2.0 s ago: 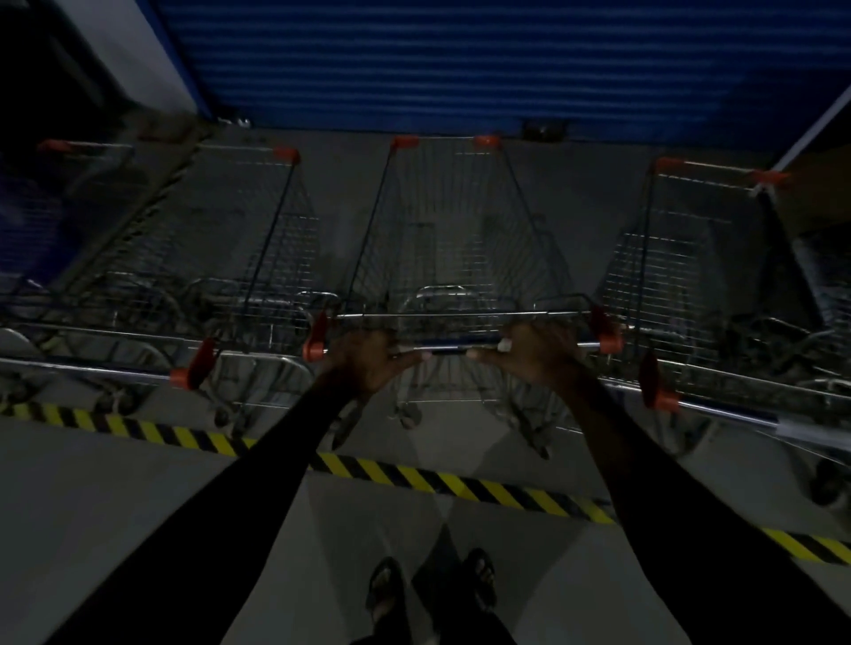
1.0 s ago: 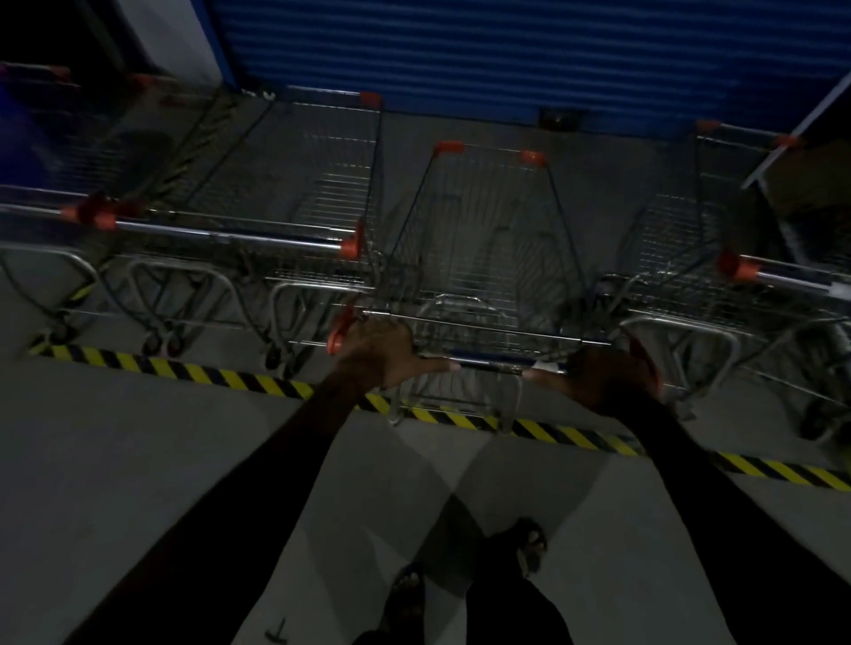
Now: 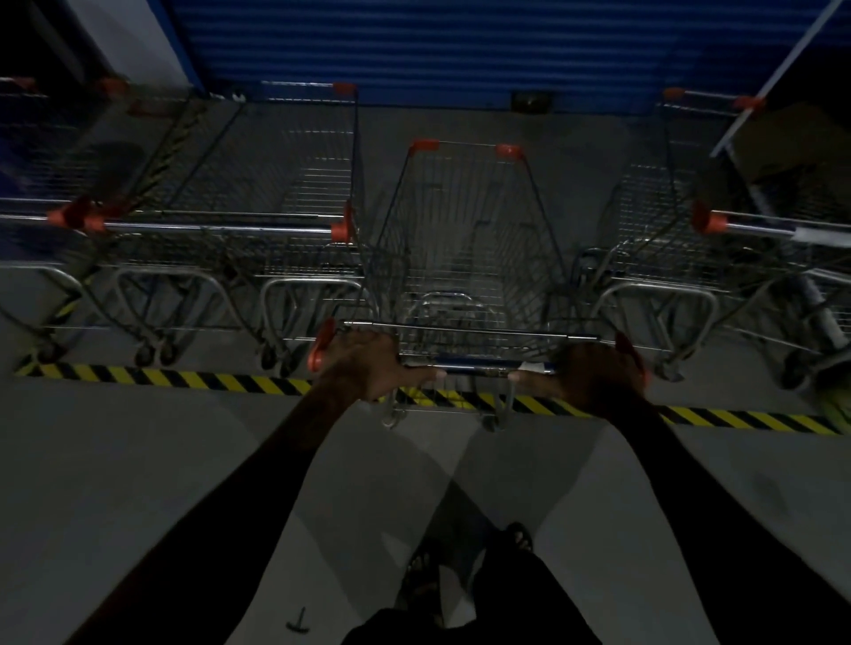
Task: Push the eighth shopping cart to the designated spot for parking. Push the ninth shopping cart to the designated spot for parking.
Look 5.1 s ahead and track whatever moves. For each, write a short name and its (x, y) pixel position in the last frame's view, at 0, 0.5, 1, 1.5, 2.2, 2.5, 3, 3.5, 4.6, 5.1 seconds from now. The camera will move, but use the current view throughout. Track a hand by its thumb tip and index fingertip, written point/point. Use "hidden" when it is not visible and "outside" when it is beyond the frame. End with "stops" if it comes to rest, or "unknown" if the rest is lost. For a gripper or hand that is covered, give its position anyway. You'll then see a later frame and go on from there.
metal shopping cart with orange corners: (468, 266) (472, 230) (472, 200) (474, 189) (476, 184) (474, 184) (475, 185) (474, 183) (482, 192) (482, 192)
left hand: (449, 368)/(387, 375) (450, 307)/(403, 314) (457, 263)/(415, 273) (450, 245)/(400, 258) (456, 236)/(415, 241) (459, 237)/(432, 235) (463, 234)/(423, 244) (459, 237)/(416, 253) (809, 350)/(811, 336) outside
right hand: (516, 374)/(559, 386) (509, 316)/(561, 333) (512, 268)/(553, 296) (509, 243)/(553, 266) (511, 237)/(556, 262) (513, 234)/(553, 257) (511, 235)/(548, 256) (514, 235)/(552, 255) outside outside

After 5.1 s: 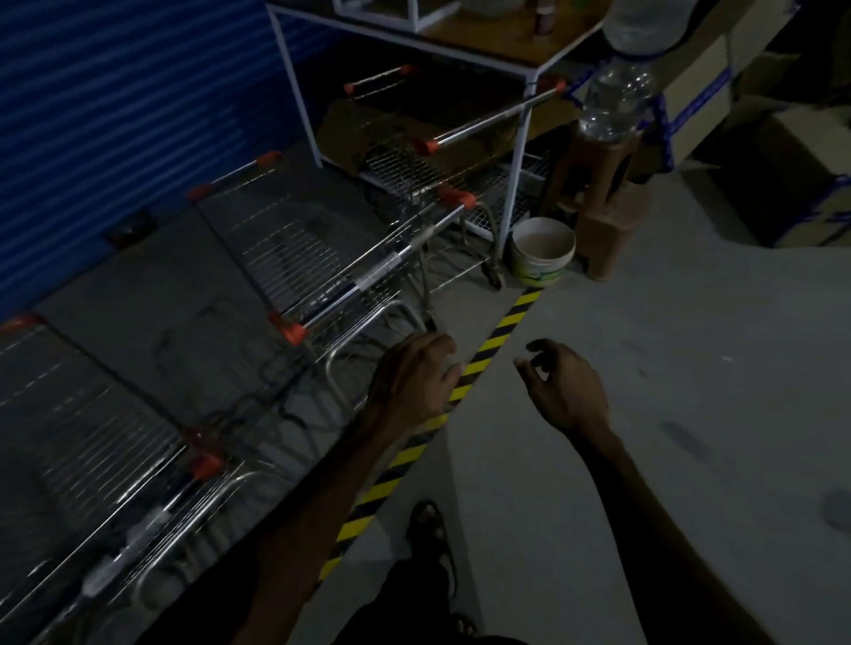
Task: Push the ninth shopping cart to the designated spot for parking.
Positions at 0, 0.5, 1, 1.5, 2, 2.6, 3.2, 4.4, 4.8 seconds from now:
metal shopping cart with white handle label: (312, 253) (312, 253) (316, 259) (319, 297) (333, 348) (358, 396) (370, 392) (282, 321) (281, 309)
left hand: (460, 364)/(449, 359) (397, 263)/(394, 260) (384, 282)/(356, 309) (440, 326)/(397, 364) (496, 440)/(441, 474) (587, 523)/(503, 566) (584, 546)/(507, 590) (376, 374)/(339, 429) (367, 369)/(330, 429)
right hand: (513, 355)/(527, 349) (438, 255)/(444, 237) (416, 245)/(427, 253) (469, 284)/(468, 285) (538, 385)/(532, 358) (612, 467)/(588, 412) (628, 489)/(605, 432) (407, 330)/(432, 316) (396, 332)/(423, 313)

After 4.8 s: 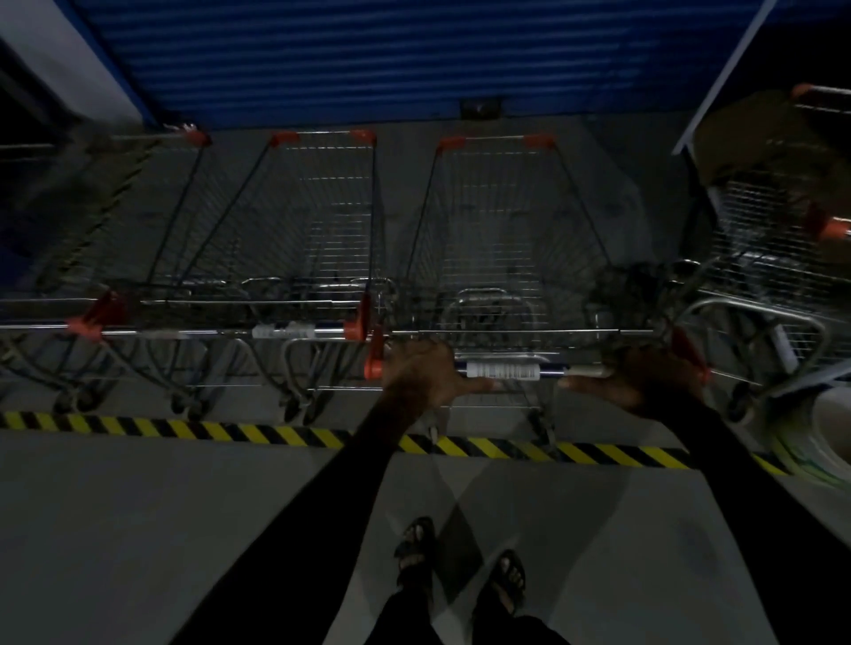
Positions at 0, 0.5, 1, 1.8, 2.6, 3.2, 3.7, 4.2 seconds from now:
left hand: (503, 384)/(436, 390) (497, 362)/(437, 367) (489, 355)/(432, 357) (491, 354)/(434, 357) (600, 348)/(568, 346) outside outside outside
right hand: (559, 380)/(604, 387) (558, 359)/(597, 379) (552, 354)/(609, 374) (550, 351)/(580, 344) (672, 352)/(689, 348) outside outside outside

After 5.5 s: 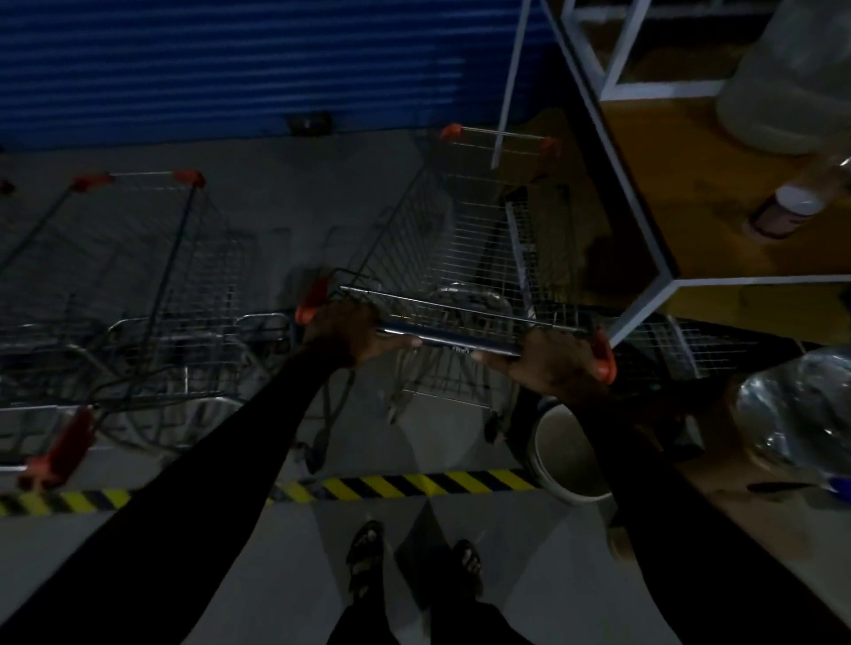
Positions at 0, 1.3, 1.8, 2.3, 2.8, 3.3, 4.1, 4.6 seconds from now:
metal shopping cart with blue handle: (472, 253) (367, 418) (349, 488) (349, 496) (326, 438) (336, 362) (329, 301) (326, 300)
left hand: (423, 339)/(368, 335) outside outside outside outside (231, 625)/(179, 580) (261, 462)/(197, 482) (226, 458)/(173, 471)
right hand: (474, 350)/(524, 366) outside outside outside outside outside/(355, 556) (300, 463)/(361, 421) (276, 462)/(352, 440)

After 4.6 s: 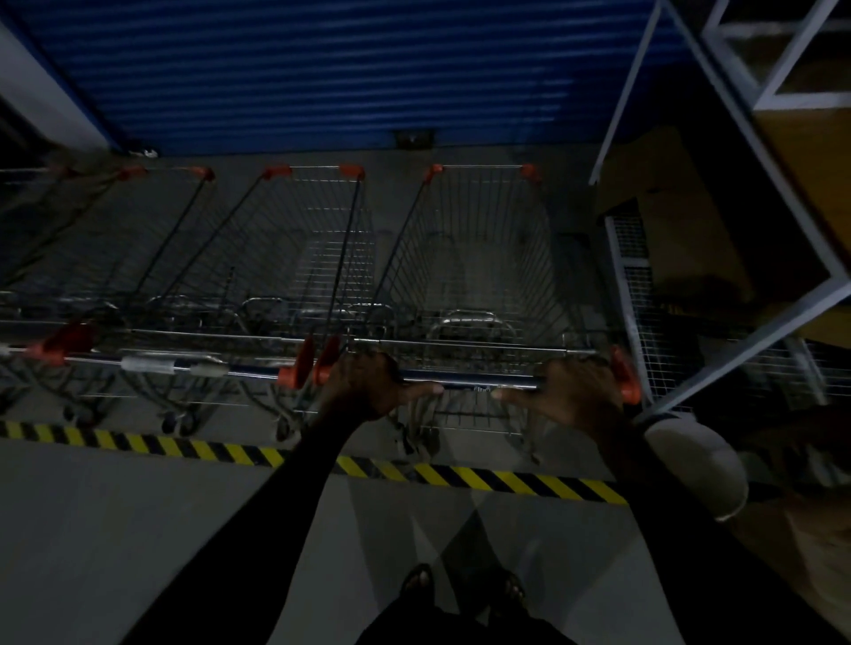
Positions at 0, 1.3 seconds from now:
metal shopping cart with blue handle: (476, 279) (457, 283)
left hand: (441, 385)/(381, 396) (431, 384)/(398, 378)
right hand: (494, 389)/(534, 391) (482, 383)/(508, 387)

